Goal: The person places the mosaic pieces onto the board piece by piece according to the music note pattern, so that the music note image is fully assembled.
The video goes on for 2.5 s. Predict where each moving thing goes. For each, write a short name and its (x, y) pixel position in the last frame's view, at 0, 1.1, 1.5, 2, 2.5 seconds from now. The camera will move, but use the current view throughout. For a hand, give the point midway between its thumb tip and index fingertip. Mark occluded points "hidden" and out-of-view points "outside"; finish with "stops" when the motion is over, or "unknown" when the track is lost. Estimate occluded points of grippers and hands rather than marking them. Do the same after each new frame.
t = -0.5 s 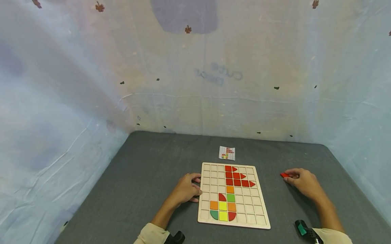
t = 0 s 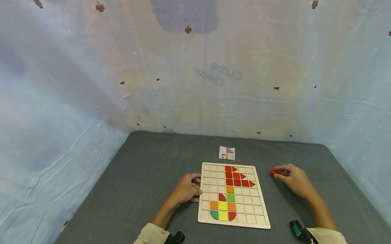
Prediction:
red mosaic piece: (275, 172) (239, 179) (230, 184) (220, 191) hidden
right hand: (273, 174) (238, 181) (228, 185) (217, 191) unknown

